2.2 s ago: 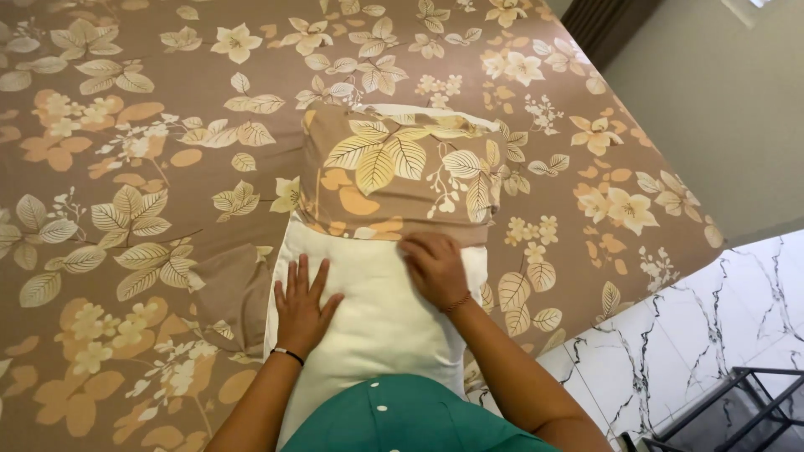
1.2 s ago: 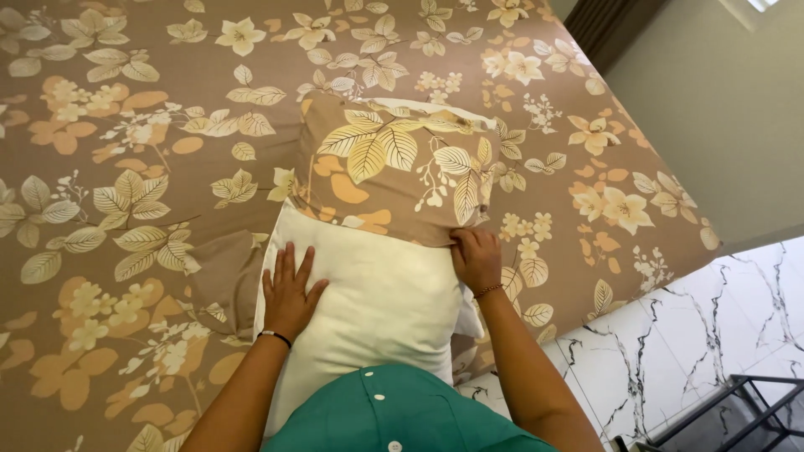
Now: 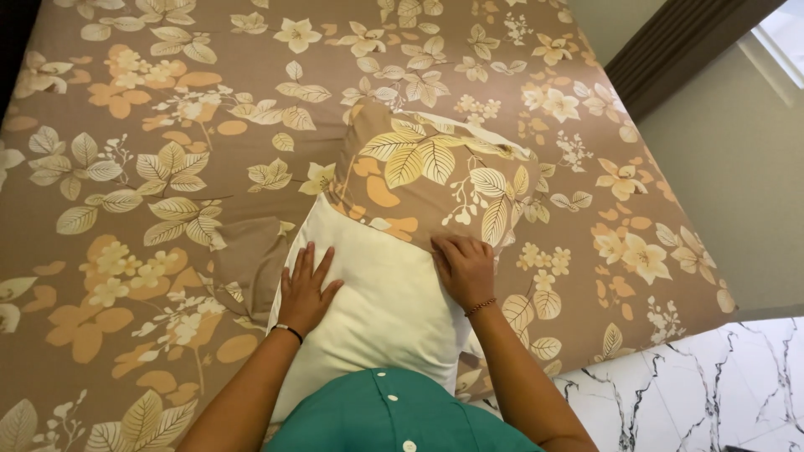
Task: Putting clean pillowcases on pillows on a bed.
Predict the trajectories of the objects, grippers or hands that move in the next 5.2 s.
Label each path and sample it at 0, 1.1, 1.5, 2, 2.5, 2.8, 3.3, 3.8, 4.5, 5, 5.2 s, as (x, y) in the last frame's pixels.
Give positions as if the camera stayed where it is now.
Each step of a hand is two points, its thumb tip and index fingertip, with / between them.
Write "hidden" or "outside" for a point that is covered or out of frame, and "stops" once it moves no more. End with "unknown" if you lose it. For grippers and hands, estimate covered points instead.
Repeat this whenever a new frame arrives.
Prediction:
white pillow: (389, 270) (395, 263) (397, 273) (385, 273) (382, 282) (395, 293) (415, 290) (392, 260) (369, 256) (362, 247) (363, 245)
brown floral pillowcase: (430, 178) (438, 186) (427, 189) (409, 184) (408, 187) (427, 168) (439, 159) (392, 155) (382, 159) (378, 152) (378, 152)
left hand: (341, 282)/(330, 249) (344, 196)/(348, 189) (314, 237)/(318, 230) (303, 262)/(303, 253) (295, 340)/(270, 298) (336, 345)/(325, 289) (366, 323)/(351, 265) (344, 312)/(334, 266) (420, 292)/(419, 255) (419, 295)/(423, 262) (422, 292)/(426, 260)
right hand: (435, 254)/(436, 240) (422, 293)/(429, 265) (419, 296)/(424, 269) (417, 297)/(428, 266) (444, 331)/(445, 322) (464, 367)/(468, 344) (351, 339)/(359, 307) (427, 345)/(458, 319) (446, 347)/(439, 337) (405, 213)/(409, 193) (414, 196)/(417, 193)

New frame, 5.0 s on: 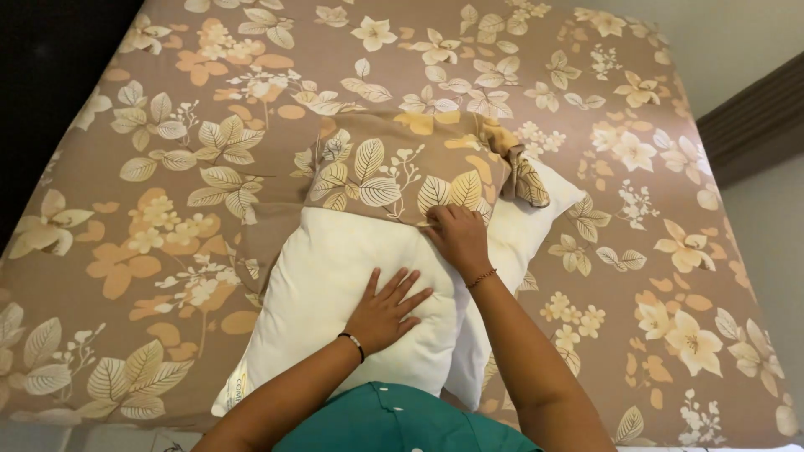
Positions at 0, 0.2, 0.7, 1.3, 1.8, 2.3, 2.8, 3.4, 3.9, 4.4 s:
white pillow: (371, 257) (373, 257) (377, 267) (379, 268) (391, 275) (389, 287) (374, 323) (367, 327) (380, 334) (382, 330)
brown floral pillowcase: (408, 167) (408, 167) (424, 183) (434, 199) (434, 198) (423, 204) (388, 224) (403, 226) (436, 246) (440, 241)
left hand: (418, 320)/(429, 288) (421, 318)/(433, 287) (425, 326)/(438, 296) (426, 327)/(437, 298) (365, 227)/(372, 213) (330, 256)/(330, 250) (310, 314)/(316, 308) (310, 295)/(315, 288) (349, 290)/(357, 285) (360, 297)/(369, 292)
right hand: (421, 234)/(431, 215) (435, 219)/(438, 217) (463, 269)/(469, 263) (464, 327)/(468, 326) (473, 315)/(479, 315) (476, 315)/(481, 315) (472, 324)/(477, 325) (465, 351)/(472, 356) (457, 381)/(471, 372) (427, 344)/(426, 346)

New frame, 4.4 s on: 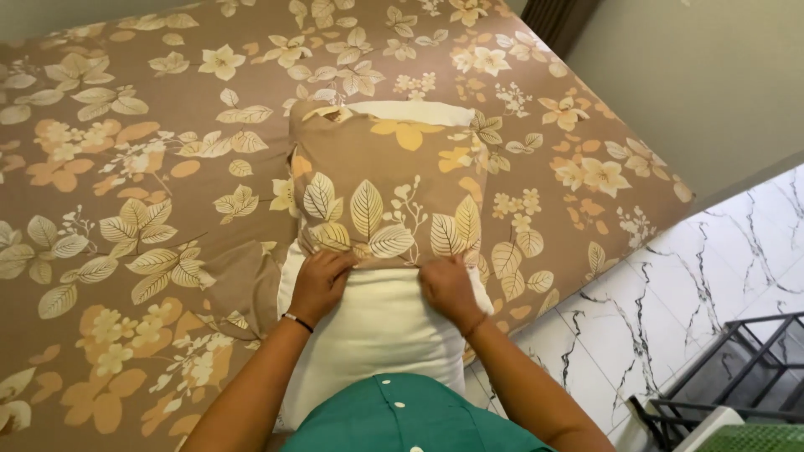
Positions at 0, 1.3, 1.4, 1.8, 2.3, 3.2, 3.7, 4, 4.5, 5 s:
white pillow: (383, 286) (382, 271) (372, 276) (368, 288) (335, 335) (348, 313) (354, 310) (352, 308) (345, 310) (342, 313)
brown floral pillowcase: (387, 188) (363, 192) (360, 195) (336, 168) (239, 292) (249, 299) (261, 305) (263, 304) (257, 318) (254, 323)
left hand: (349, 270)/(354, 261) (326, 267)/(323, 263) (310, 274)/(309, 268) (290, 310)/(294, 298) (282, 375)/(246, 343) (295, 390)/(294, 386) (136, 300)/(95, 293) (117, 331)/(128, 326) (148, 395)/(164, 388) (185, 367)/(189, 371)
right hand: (424, 276)/(424, 278) (441, 261)/(441, 241) (430, 267)/(428, 252) (411, 264)/(405, 240) (304, 390)/(283, 365) (309, 336)/(305, 313) (307, 377)/(294, 345) (310, 372)/(300, 340) (309, 381)/(293, 349) (311, 381)/(294, 348)

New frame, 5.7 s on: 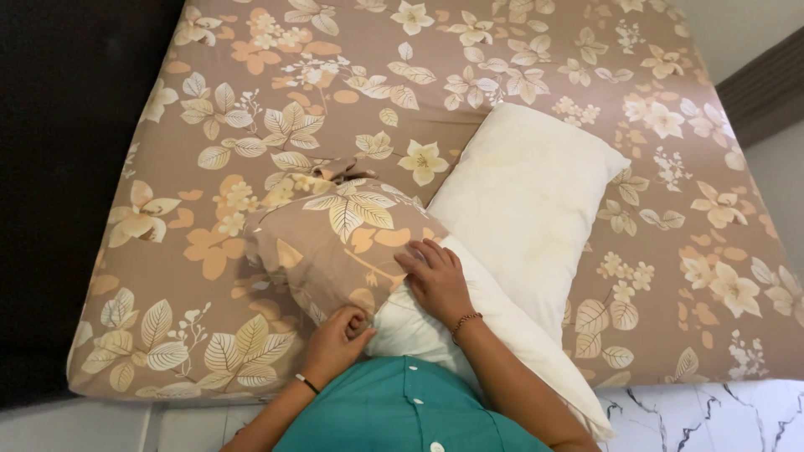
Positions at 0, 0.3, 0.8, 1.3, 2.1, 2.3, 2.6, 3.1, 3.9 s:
white pillow: (433, 301) (431, 307) (414, 311) (463, 303) (513, 265) (513, 261) (535, 252) (527, 236) (547, 244)
brown floral pillowcase: (345, 245) (340, 246) (332, 251) (380, 206) (544, 172) (544, 172) (544, 172) (540, 165) (564, 168)
left hand: (370, 329)/(360, 316) (362, 339)/(356, 332) (333, 332)/(333, 335) (347, 331)/(366, 333) (465, 337)/(483, 290) (464, 334)/(477, 285) (558, 315)/(575, 276) (559, 289)/(571, 254) (513, 222)/(517, 202)
right hand: (410, 277)/(404, 261) (408, 292)/(404, 288) (528, 317)/(537, 310) (578, 384)/(559, 392) (493, 374)/(504, 356) (536, 381)/(534, 373) (607, 305)/(610, 296) (606, 233)/(603, 228) (608, 255)/(610, 252)

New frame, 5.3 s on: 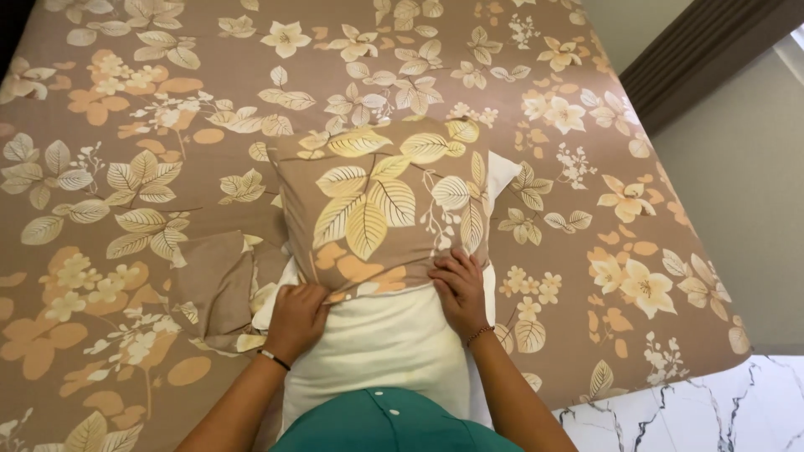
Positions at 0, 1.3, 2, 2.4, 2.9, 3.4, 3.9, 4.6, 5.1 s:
white pillow: (381, 301) (375, 308) (196, 335) (170, 336) (223, 335) (180, 345) (192, 343) (194, 345) (211, 345)
brown floral pillowcase: (383, 207) (383, 203) (122, 210) (100, 242) (115, 286) (83, 301) (102, 290) (88, 294) (83, 304)
left hand: (327, 306)/(327, 300) (283, 340)/(277, 311) (177, 305)/(172, 274) (125, 292)/(134, 280) (178, 384)/(189, 380) outside outside outside outside
right hand: (437, 281)/(433, 274) (467, 340)/(465, 334) (239, 402)/(263, 394) (117, 400)/(92, 350) (204, 319)/(207, 302) (165, 364)/(146, 355) (156, 376)/(122, 359) (158, 382)/(135, 369) (163, 386)/(169, 376)

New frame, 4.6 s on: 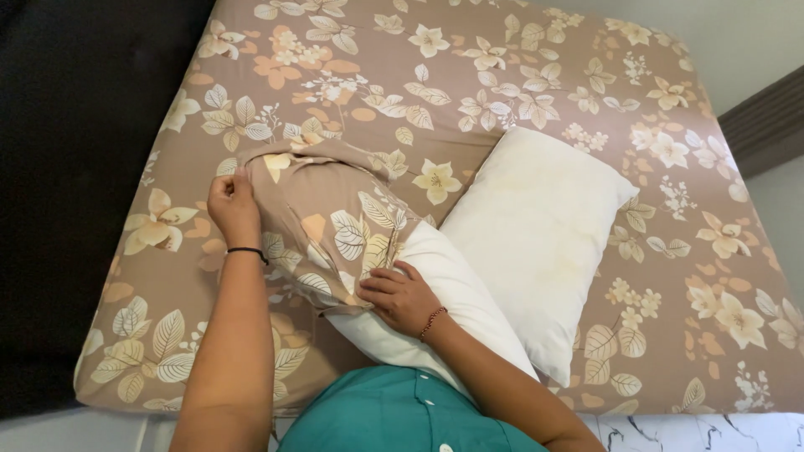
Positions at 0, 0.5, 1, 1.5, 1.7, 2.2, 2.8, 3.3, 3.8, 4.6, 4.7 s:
white pillow: (396, 282) (402, 287) (393, 293) (462, 315) (554, 306) (571, 311) (599, 299) (595, 280) (621, 297) (598, 301) (587, 318)
brown floral pillowcase: (329, 223) (324, 232) (302, 232) (385, 206) (483, 179) (633, 229) (661, 227) (646, 210) (641, 213) (627, 221) (612, 233)
left hand: (235, 171)/(242, 185) (231, 207)/(240, 202) (214, 235)/(221, 227) (284, 186)/(314, 161) (370, 157)/(393, 154) (532, 316)/(533, 269) (486, 315)/(490, 295) (461, 355)/(469, 344) (606, 280)/(621, 257) (538, 266)/(555, 253) (532, 311)/(550, 300)
right hand: (373, 306)/(361, 291) (377, 310)/(380, 303) (476, 314)/(474, 307) (540, 402)/(561, 384) (548, 412)/(563, 400) (511, 363)/(497, 374) (607, 346)/(601, 347) (689, 274)/(688, 263) (622, 290)/(627, 295) (664, 319)/(661, 317) (661, 322)/(663, 322)

